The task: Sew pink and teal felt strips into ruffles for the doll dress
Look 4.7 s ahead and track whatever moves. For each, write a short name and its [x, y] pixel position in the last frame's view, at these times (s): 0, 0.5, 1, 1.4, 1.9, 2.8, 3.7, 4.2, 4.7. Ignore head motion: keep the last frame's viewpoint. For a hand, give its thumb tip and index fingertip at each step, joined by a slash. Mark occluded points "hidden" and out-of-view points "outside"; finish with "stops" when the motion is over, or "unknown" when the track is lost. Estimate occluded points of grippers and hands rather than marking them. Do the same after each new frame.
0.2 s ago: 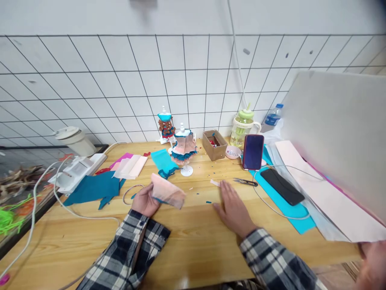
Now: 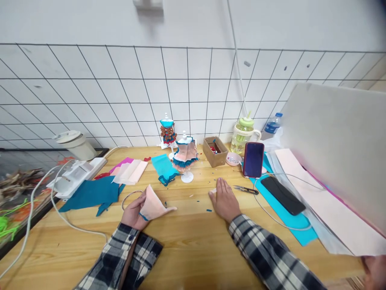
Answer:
small pink felt scrap: [213, 192] [202, 202] [207, 195] hidden hidden hidden hidden hidden hidden
left hand: [148, 198]/[150, 185] [152, 196]/[154, 185] [153, 196]/[157, 185] [152, 197]/[153, 187] [152, 197]/[154, 187] [154, 195]/[156, 186] stops
right hand: [211, 193]/[219, 180] [208, 208]/[201, 193] [202, 201]/[210, 187] [182, 207]/[177, 193] [212, 219]/[202, 219] [216, 146]/[213, 143] [201, 208]/[201, 207] [225, 177]/[226, 171] [208, 194]/[210, 186]

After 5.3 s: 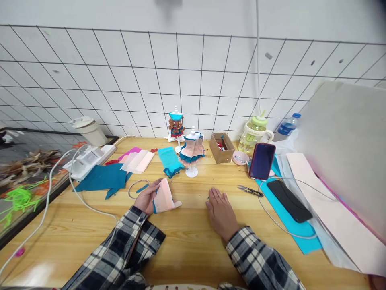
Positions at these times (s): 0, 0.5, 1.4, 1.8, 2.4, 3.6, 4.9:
pink and teal layered felt strip: [163, 197] [164, 198] [165, 197] [165, 197] [165, 197] hidden [197, 215]
left hand: [160, 187]/[162, 180] [160, 187]/[163, 180] [160, 186]/[164, 178] [160, 187]/[163, 180] [161, 187]/[163, 180] [187, 204]/[189, 195] [183, 212]/[194, 211]
right hand: [208, 203]/[209, 192] [212, 198]/[209, 192] [219, 201]/[211, 193] [213, 201]/[212, 196] [217, 185]/[214, 187] [223, 187]/[221, 177] [214, 213]/[205, 208]

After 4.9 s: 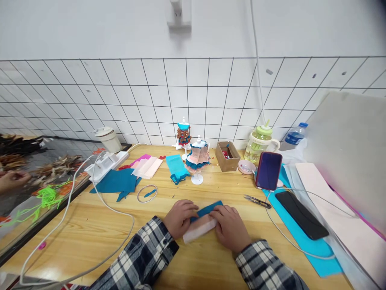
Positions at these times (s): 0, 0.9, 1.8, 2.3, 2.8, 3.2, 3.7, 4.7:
pink and teal layered felt strip: [202, 222] [204, 213] [201, 227] stops
thin tape roll: [148, 193] hidden [194, 186] [196, 187] [195, 192] [191, 189] [194, 195] [164, 189]
left hand: [188, 217]/[199, 218] [162, 195]/[164, 190] [193, 196]/[194, 197] [193, 198]/[194, 199] [199, 205]/[201, 204] [197, 200]/[198, 197] [198, 201]/[199, 200] [190, 191]/[191, 193]
right hand: [219, 222]/[210, 216] [214, 227]/[207, 222] [203, 205]/[203, 207] [206, 196]/[201, 186] [202, 202]/[201, 195] [204, 200]/[205, 193] [203, 200]/[202, 199] [210, 205]/[210, 208]

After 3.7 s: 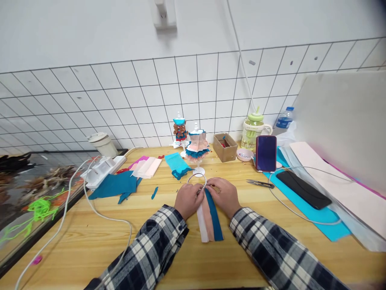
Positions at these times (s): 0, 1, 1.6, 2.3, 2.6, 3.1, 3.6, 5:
thin tape roll: [197, 184] [165, 183] stops
left hand: [202, 190]/[202, 190] [192, 180]/[194, 183] [209, 193]/[213, 195] [207, 190]/[213, 186] [207, 192]/[214, 188] [209, 193]/[212, 193] [205, 191]/[210, 192] [204, 196]/[209, 197]
right hand: [207, 187]/[206, 186] [214, 191]/[215, 193] [212, 192]/[213, 194] [214, 190]/[210, 189] [214, 190]/[211, 189] [214, 191]/[212, 192] [211, 193]/[207, 192] [210, 193]/[212, 196]

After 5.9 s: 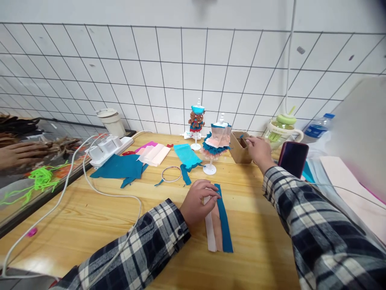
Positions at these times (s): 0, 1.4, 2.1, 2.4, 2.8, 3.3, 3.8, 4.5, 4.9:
thin tape roll: [172, 174] [172, 174] [172, 174] [172, 174] [172, 174] [172, 174] [172, 174] [174, 172] [208, 183]
left hand: [216, 197]/[221, 199] [220, 198]/[222, 200] [222, 202]/[230, 204] [233, 204]/[233, 203] [246, 208]/[237, 197] [247, 209]/[238, 196] [239, 192]/[233, 191] [176, 176]/[174, 178] [202, 188]/[202, 185]
right hand: [248, 141]/[245, 140] [222, 199]/[222, 199] [243, 185]/[241, 186] [244, 188]/[240, 188] [245, 189]/[239, 189] [249, 187]/[242, 185] [247, 193]/[244, 194] [259, 179]/[256, 169] [228, 199]/[227, 183]

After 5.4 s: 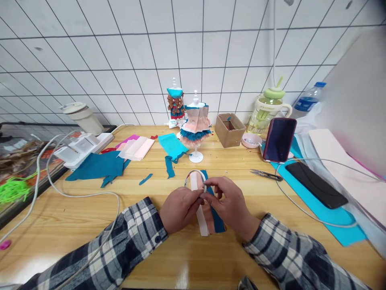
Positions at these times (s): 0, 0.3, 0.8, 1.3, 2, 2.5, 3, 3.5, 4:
thin tape roll: [195, 182] [193, 184] [192, 187] [162, 167] [159, 169] stops
left hand: [201, 200]/[204, 201] [199, 200]/[200, 198] [197, 198]/[196, 200] [166, 165]/[168, 166] [202, 200]/[205, 203] [209, 186]/[218, 182] [202, 191]/[217, 182] [210, 194]/[213, 189] [204, 186]/[208, 189]
right hand: [205, 193]/[205, 186] [204, 196]/[206, 195] [205, 196]/[204, 196] [216, 183]/[216, 186] [206, 197]/[205, 198] [217, 183]/[213, 180] [216, 187]/[210, 179] [214, 187]/[211, 188] [211, 190]/[204, 188]

